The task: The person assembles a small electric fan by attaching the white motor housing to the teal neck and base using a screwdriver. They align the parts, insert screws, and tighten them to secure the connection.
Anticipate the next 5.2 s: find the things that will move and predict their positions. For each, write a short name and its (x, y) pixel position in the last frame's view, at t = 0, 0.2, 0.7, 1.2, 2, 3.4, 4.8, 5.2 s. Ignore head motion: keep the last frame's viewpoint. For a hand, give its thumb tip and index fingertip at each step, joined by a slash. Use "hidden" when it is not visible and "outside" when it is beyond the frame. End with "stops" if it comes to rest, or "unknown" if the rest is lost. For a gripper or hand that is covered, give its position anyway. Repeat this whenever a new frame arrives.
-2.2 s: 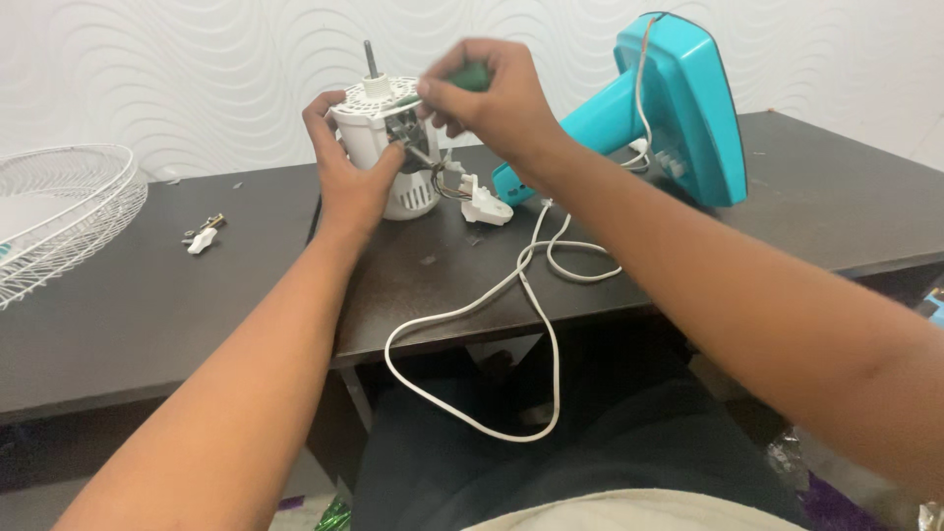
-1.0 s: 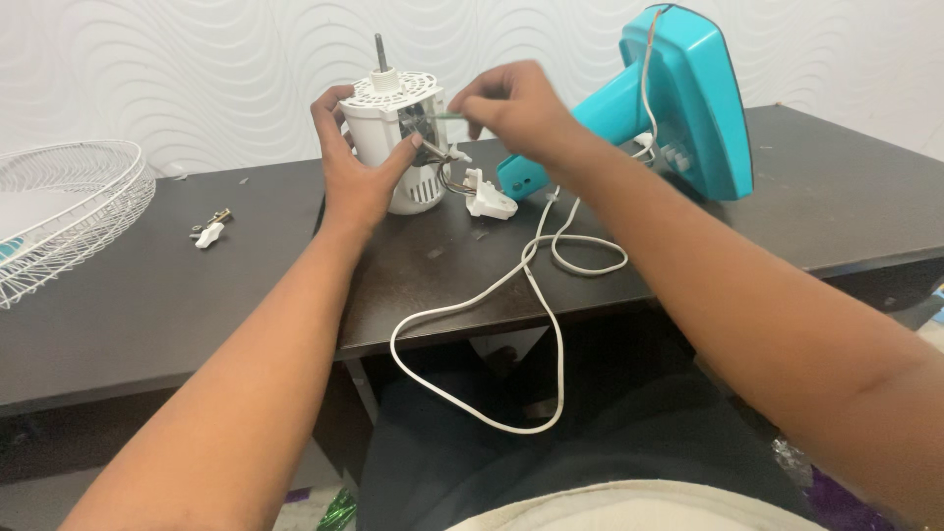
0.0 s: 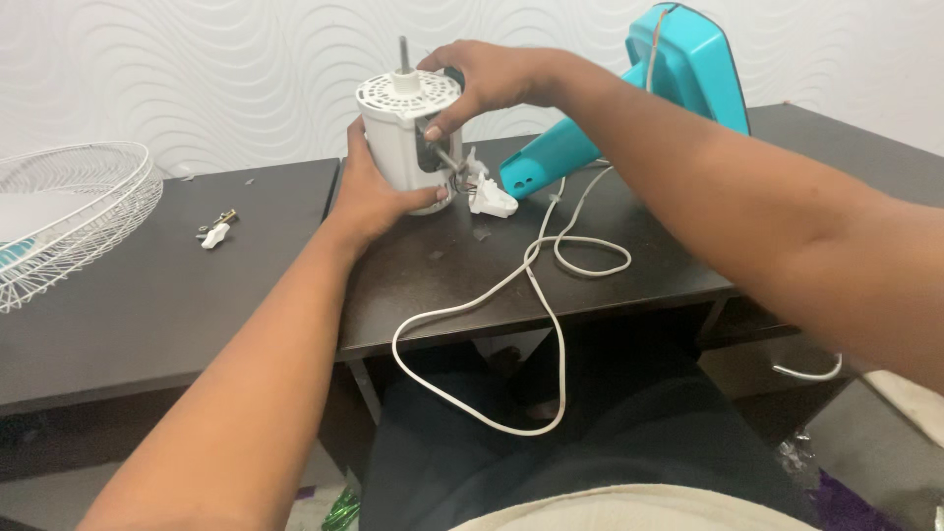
white fan motor housing: (409, 140) (417, 131) (429, 133) (413, 121) (416, 122) (435, 126) (420, 138) (412, 158)
green screwdriver: (450, 72) (441, 50) (474, 58) (493, 87) (500, 72) (511, 83) (508, 119) (493, 137)
left hand: (446, 192)/(375, 105) (428, 206)/(372, 98) (418, 196)/(391, 92) (408, 172)/(361, 79) (414, 177)/(367, 82) (407, 191)/(392, 88) (424, 202)/(376, 110) (385, 152)/(364, 133)
right hand: (443, 148)/(426, 75) (461, 176)/(435, 76) (463, 199)/(453, 78) (447, 196)/(469, 79) (470, 118)/(480, 102) (498, 86)/(510, 129) (478, 114)/(481, 130) (463, 149)/(465, 134)

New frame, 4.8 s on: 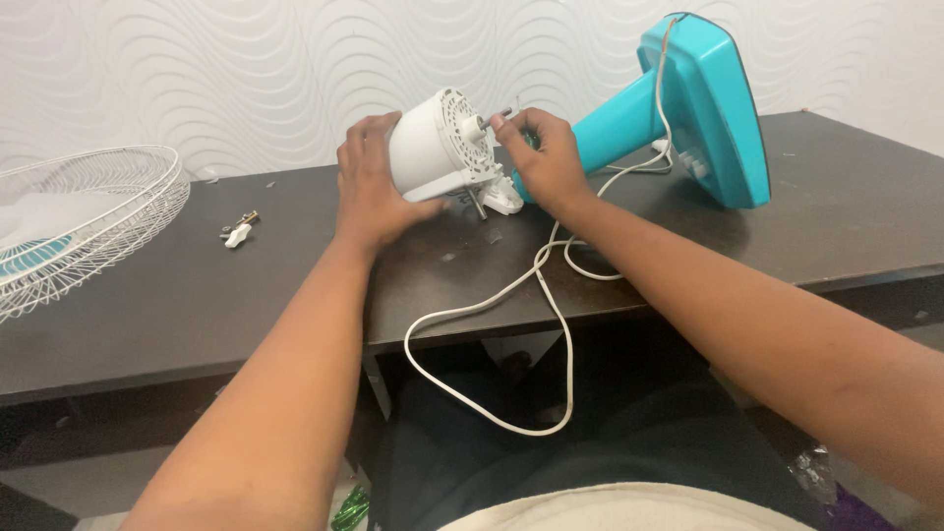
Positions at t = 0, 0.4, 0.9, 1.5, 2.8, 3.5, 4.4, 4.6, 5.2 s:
white fan motor housing: (437, 145) (429, 163) (432, 161) (431, 175) (422, 187) (389, 160) stops
green screwdriver: (524, 125) (508, 143) (503, 145) (511, 133) hidden (457, 101) (425, 59) (441, 65) (466, 73)
left hand: (440, 207)/(395, 117) (403, 158)/(382, 139) (398, 146)/(381, 120) (463, 162)/(424, 138) (437, 205)/(414, 166) (394, 126)/(382, 150) (381, 126)/(368, 160) (384, 131)/(357, 163) (403, 129)/(348, 151)
right hand: (494, 121)/(496, 136) (478, 154)/(481, 140) (471, 166)/(485, 153) (488, 174)/(499, 154) (541, 219)/(539, 171) (423, 157)/(437, 122) (401, 114)/(411, 103) (409, 116)/(419, 102) (427, 124)/(435, 107)

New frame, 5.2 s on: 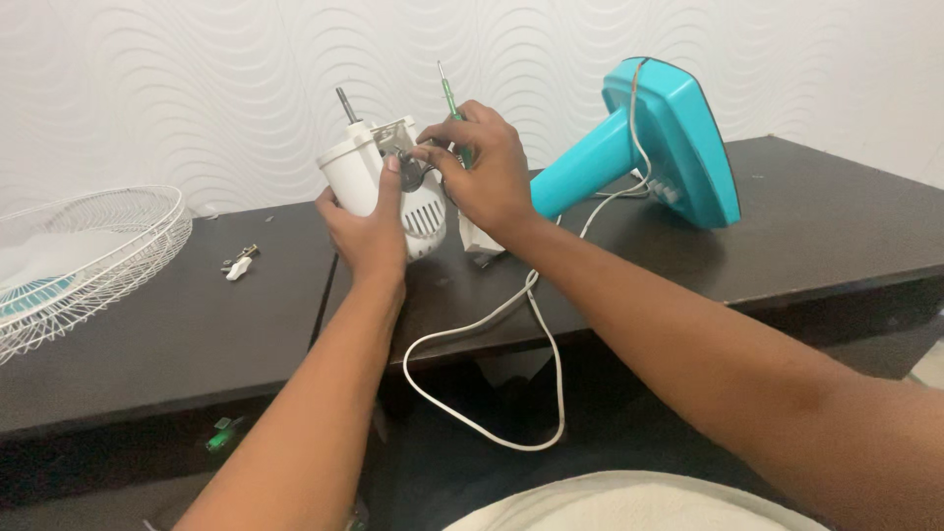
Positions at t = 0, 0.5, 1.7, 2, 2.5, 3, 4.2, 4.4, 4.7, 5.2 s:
white fan motor housing: (382, 189) (374, 190) (387, 203) (389, 207) (398, 209) (405, 209) stops
green screwdriver: (453, 108) (470, 137) (433, 118) (430, 114) (439, 98) (480, 169) (485, 127) (484, 132) (482, 140) (479, 152)
white plastic neck joint bracket: (478, 237) (478, 237) (478, 237) (478, 237) (478, 237) (483, 235) (468, 162) (475, 161) (472, 175) (476, 228)
left hand: (395, 160)/(343, 182) (414, 181)/(315, 166) (399, 190)/(378, 124) (399, 176)/(392, 142) (409, 156)/(392, 147) (406, 165)/(395, 149) stops
right hand: (418, 155)/(425, 139) (436, 171)/(441, 161) (408, 162)/(410, 150) (406, 161)/(409, 147) (403, 157)/(411, 134) (491, 263)/(495, 218) (466, 177)/(464, 166) (477, 161)/(479, 171) (474, 175)/(481, 175) (435, 150)/(449, 174)

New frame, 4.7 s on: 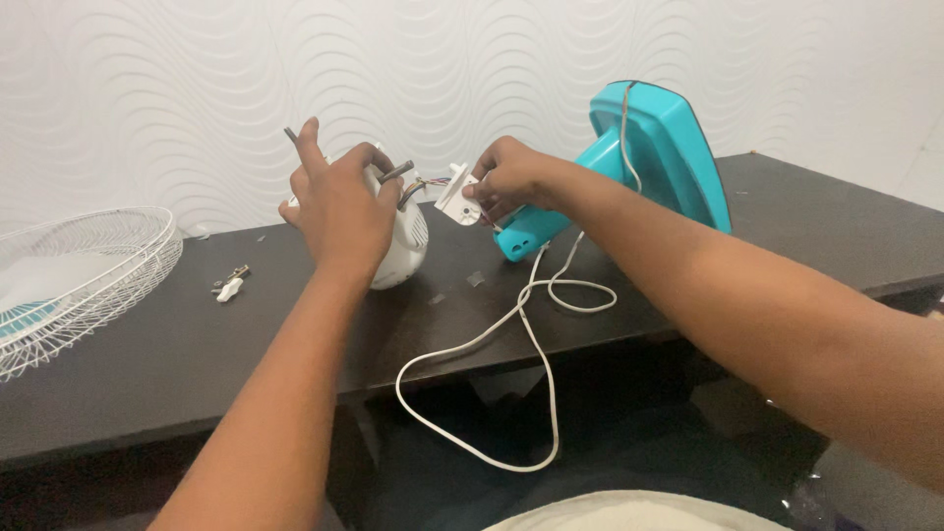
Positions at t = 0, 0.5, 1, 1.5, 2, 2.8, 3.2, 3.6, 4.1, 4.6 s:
green screwdriver: (472, 158) (470, 169) (457, 171) (444, 157) (434, 162) hidden hidden hidden hidden hidden
white plastic neck joint bracket: (460, 196) (465, 249) (465, 249) (465, 249) (465, 249) (465, 249) (465, 249) (461, 258) (473, 258) (460, 253)
right hand: (465, 192)/(472, 191) (426, 168)/(440, 192) (443, 211)/(452, 202) (419, 193)/(413, 183) (407, 199)/(411, 195) (403, 197)/(402, 192) (410, 205)/(414, 206) (462, 274)/(468, 231) (480, 249)/(478, 236) (477, 268)/(469, 258)

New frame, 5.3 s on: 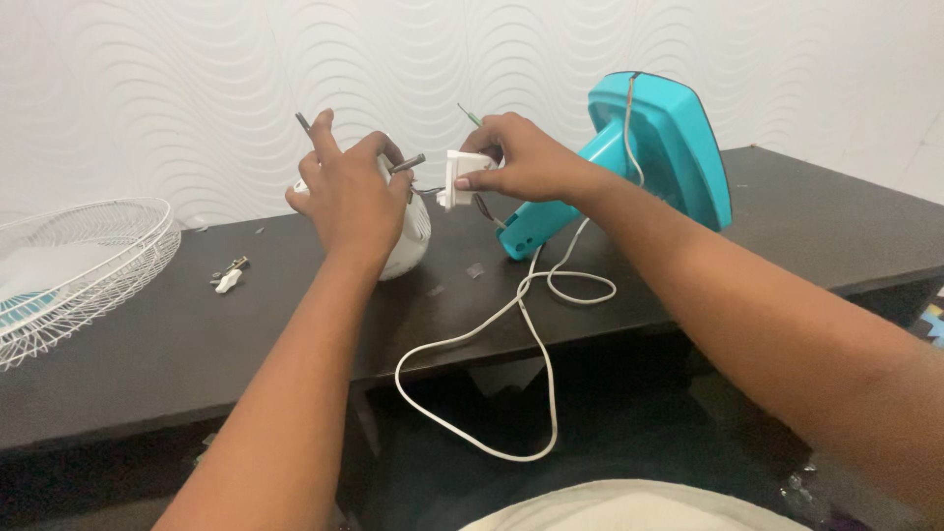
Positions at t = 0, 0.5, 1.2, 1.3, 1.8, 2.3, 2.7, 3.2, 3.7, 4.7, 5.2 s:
white fan motor housing: (404, 221) (404, 222) (403, 221) (404, 220) (406, 224) (408, 221) (399, 217) (399, 217) (395, 211) (392, 204) (367, 206)
green screwdriver: (475, 121) (477, 115) (504, 110) (509, 107) (505, 94) (502, 92) (485, 90) (477, 91) (465, 104) (462, 159) (445, 127)
white plastic neck joint bracket: (463, 177) (445, 167) (454, 157) (454, 154) (456, 145) (458, 143) (451, 144) (444, 145) (438, 156) (424, 161) (424, 157)
teal fan base with neck: (640, 152) (640, 152) (633, 151) (632, 150) (640, 152) (638, 150) (634, 148) (631, 149) (621, 154) stops
left hand: (408, 180)/(394, 165) (407, 183)/(394, 163) (413, 181)/(398, 168) (411, 183)/(396, 166) (412, 183)/(395, 166) (413, 186)/(397, 169) (415, 190)/(394, 163) (409, 191)/(393, 160) (422, 215)/(399, 154) (426, 226)/(357, 88) (387, 216)/(358, 180)
right hand: (458, 187)/(468, 164) (445, 180)/(447, 159) (454, 163)/(457, 146) (456, 161)/(460, 140) (459, 155)/(459, 130) (453, 148)/(455, 130) (446, 140)/(446, 128) (439, 137)/(435, 127) (441, 163)/(433, 138) (417, 174)/(428, 178) (421, 141)/(428, 170)

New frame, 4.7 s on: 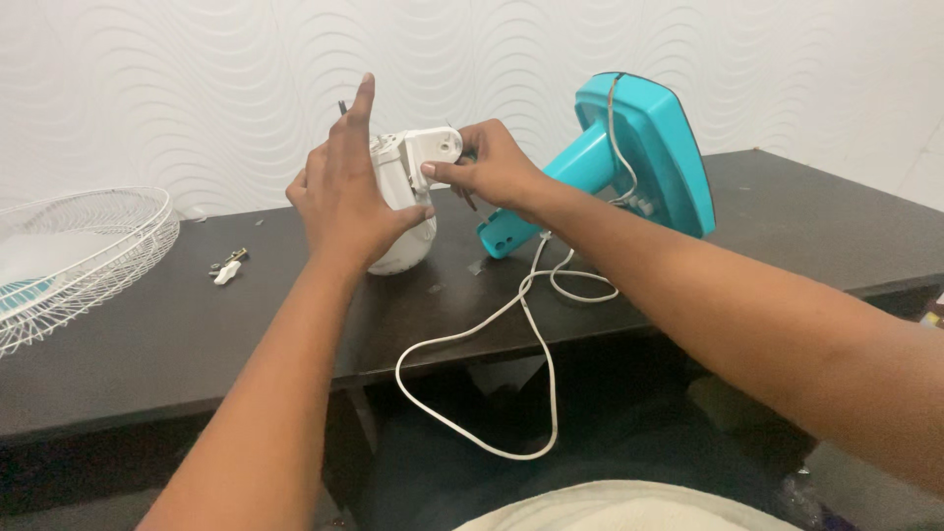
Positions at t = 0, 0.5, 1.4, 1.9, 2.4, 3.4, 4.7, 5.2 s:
white fan motor housing: (397, 199) (372, 200) (344, 192) (355, 196) (361, 201) (358, 195) (367, 199) (357, 198)
green screwdriver: (468, 155) (451, 123) (408, 58) (422, 144) (428, 120) (435, 63) (472, 101) (455, 114)
white plastic neck joint bracket: (431, 155) (431, 150) (325, 103) (352, 106) (361, 108) (384, 122) (412, 135) (405, 171)
teal fan base with neck: (625, 155) (625, 155) (581, 134) (589, 146) (589, 146) (589, 146) (599, 143) (604, 146)
left hand: (430, 221)/(364, 82) (391, 211)/(364, 175) (289, 170)/(354, 168) (306, 171)/(365, 172) (323, 176)/(371, 175) (346, 184)/(352, 178) (359, 192)/(361, 180) (351, 189)/(350, 179)
right hand: (423, 169)/(433, 173) (427, 136)/(433, 165) (370, 115)/(385, 105) (386, 167)/(395, 142) (384, 169)/(395, 169) (395, 97)/(395, 79) (428, 128)/(429, 118) (440, 175)/(421, 157)

